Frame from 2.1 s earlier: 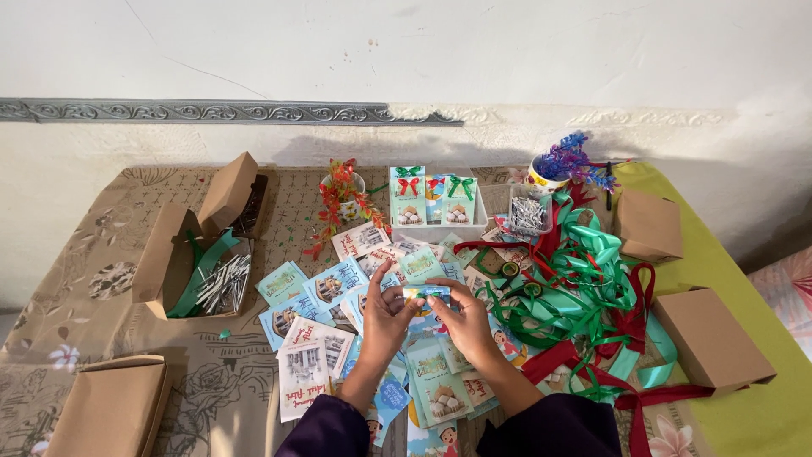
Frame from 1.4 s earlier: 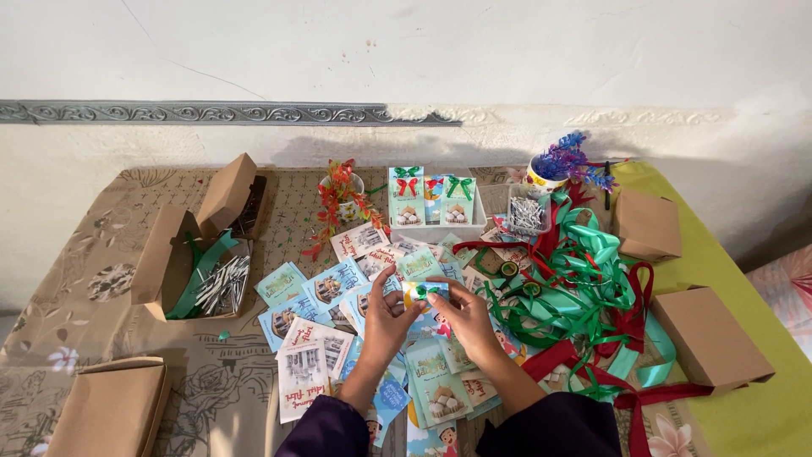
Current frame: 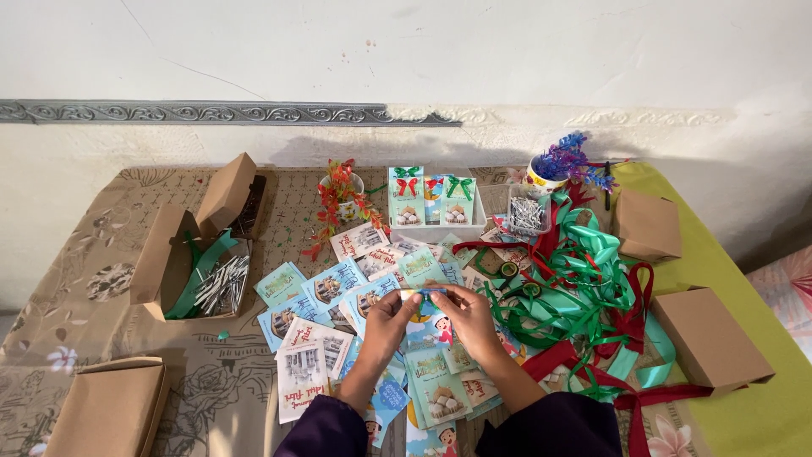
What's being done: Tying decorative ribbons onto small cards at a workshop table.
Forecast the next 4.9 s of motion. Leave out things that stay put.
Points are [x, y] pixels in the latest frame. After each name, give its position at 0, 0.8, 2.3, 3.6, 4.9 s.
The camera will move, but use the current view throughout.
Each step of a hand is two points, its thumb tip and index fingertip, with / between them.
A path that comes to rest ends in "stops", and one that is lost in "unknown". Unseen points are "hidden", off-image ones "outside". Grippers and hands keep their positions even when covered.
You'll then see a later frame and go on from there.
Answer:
blue cartoon card with green bow: [426, 317] [424, 319] [454, 190] [435, 201] [435, 206]
right hand: [427, 291]/[424, 283] [433, 291]/[431, 288] [480, 182]/[483, 169] [448, 188]/[450, 181] [450, 187]/[458, 182]

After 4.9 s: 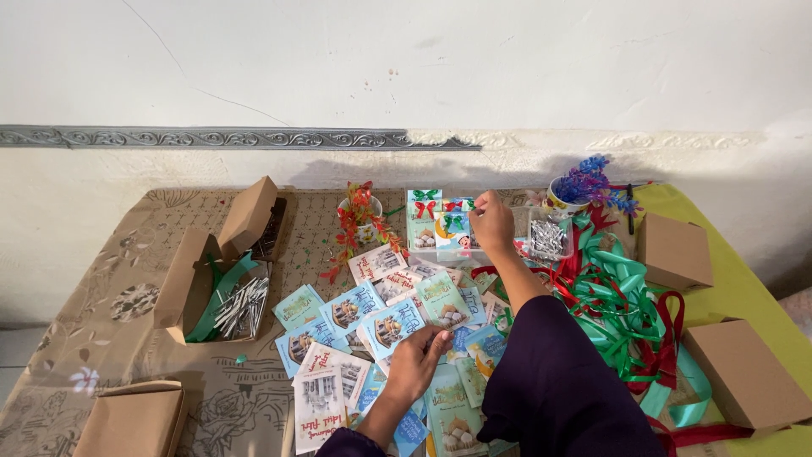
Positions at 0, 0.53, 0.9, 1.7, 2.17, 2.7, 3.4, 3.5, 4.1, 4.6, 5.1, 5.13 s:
short thin red ribbon: hidden hidden hidden hidden hidden hidden hidden hidden [560, 266] [452, 334] [437, 322] [435, 320]
left hand: [447, 333]/[452, 339] [447, 334]/[452, 338] [447, 334]/[452, 338] [448, 334]/[453, 338] [449, 335]/[452, 339] [449, 334]/[453, 339] [448, 338]/[453, 343] [449, 339]/[454, 343] [449, 338]/[453, 342] [455, 338]/[446, 312] [410, 320]/[422, 308] [408, 319]/[419, 306]
right hand: [470, 211]/[478, 206] [452, 230]/[465, 232] [436, 223]/[456, 255] [434, 224]/[449, 256] [437, 226]/[450, 257] [475, 201]/[460, 222] [504, 282]/[508, 275] [538, 277]/[547, 267] [560, 269]/[558, 266] [462, 338]/[461, 346] [462, 324]/[460, 332] [465, 323]/[461, 330]

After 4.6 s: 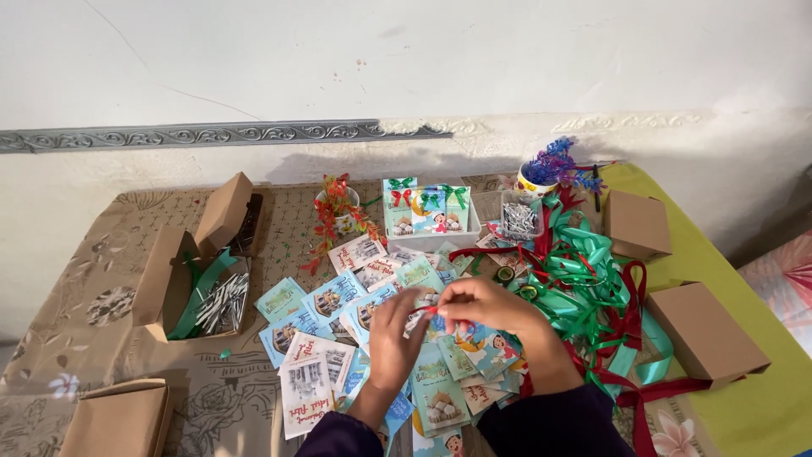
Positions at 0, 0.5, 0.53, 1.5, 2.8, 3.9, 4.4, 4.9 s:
short thin red ribbon: [430, 310] [416, 300] [414, 299] [403, 287] [402, 290] [409, 298] [413, 303] [414, 294]
left hand: [433, 314]/[423, 289] [390, 301]/[401, 289] [388, 300]/[398, 288] [408, 304]/[410, 293] [406, 299]/[409, 302] [410, 308]/[414, 305] [411, 308]/[417, 301] [420, 308]/[423, 301]
right hand: [439, 312]/[438, 320] [439, 300]/[438, 309] [442, 300]/[439, 307] [417, 298]/[412, 295] [422, 302]/[417, 290] [420, 308]/[421, 307] stops

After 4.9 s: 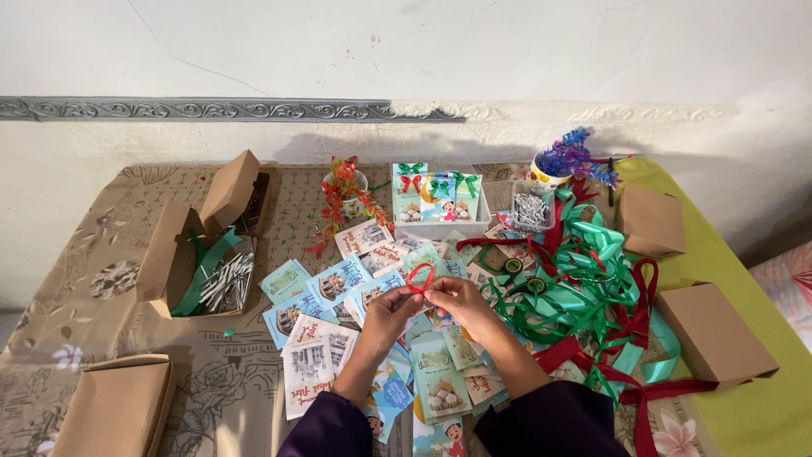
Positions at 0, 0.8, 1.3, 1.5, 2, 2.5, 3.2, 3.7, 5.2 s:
short thin red ribbon: [419, 283] [421, 291] [420, 284] [419, 283] [419, 287] [432, 294] [413, 294] stops
left hand: [424, 298]/[428, 291] [417, 300]/[421, 291] [418, 300]/[420, 295] [418, 299]/[419, 295] [420, 303]/[421, 302] [424, 311]/[424, 310] [416, 303]/[420, 302] [414, 300]/[417, 299] [412, 295]/[414, 296]
right hand: [424, 295]/[427, 301] [423, 298]/[426, 300] [425, 295]/[428, 301] [425, 295]/[429, 303] [426, 297]/[431, 302] [443, 276]/[435, 276] [430, 290]/[422, 291] [433, 290]/[426, 296] [425, 293]/[428, 288]

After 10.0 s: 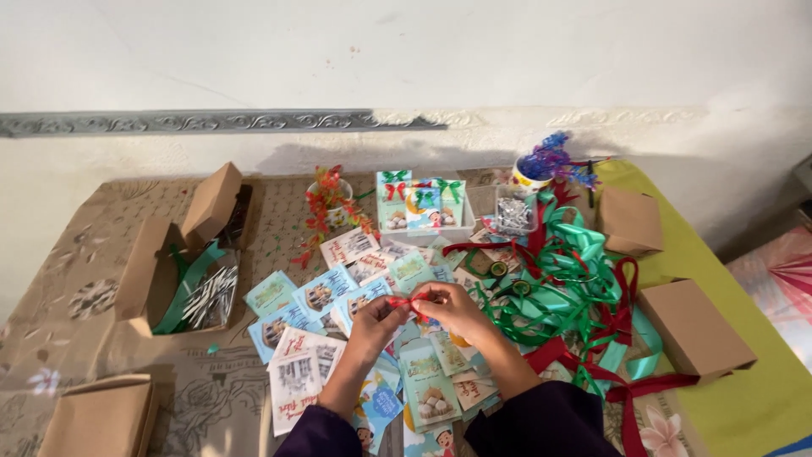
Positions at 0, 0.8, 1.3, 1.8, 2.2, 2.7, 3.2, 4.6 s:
right hand: [412, 305]/[412, 301] [515, 207]/[514, 205] [510, 210]/[518, 217] [516, 206]/[521, 203] [516, 208]/[517, 207] [508, 217]/[523, 230] [515, 205]/[525, 210] [511, 209]/[520, 221]

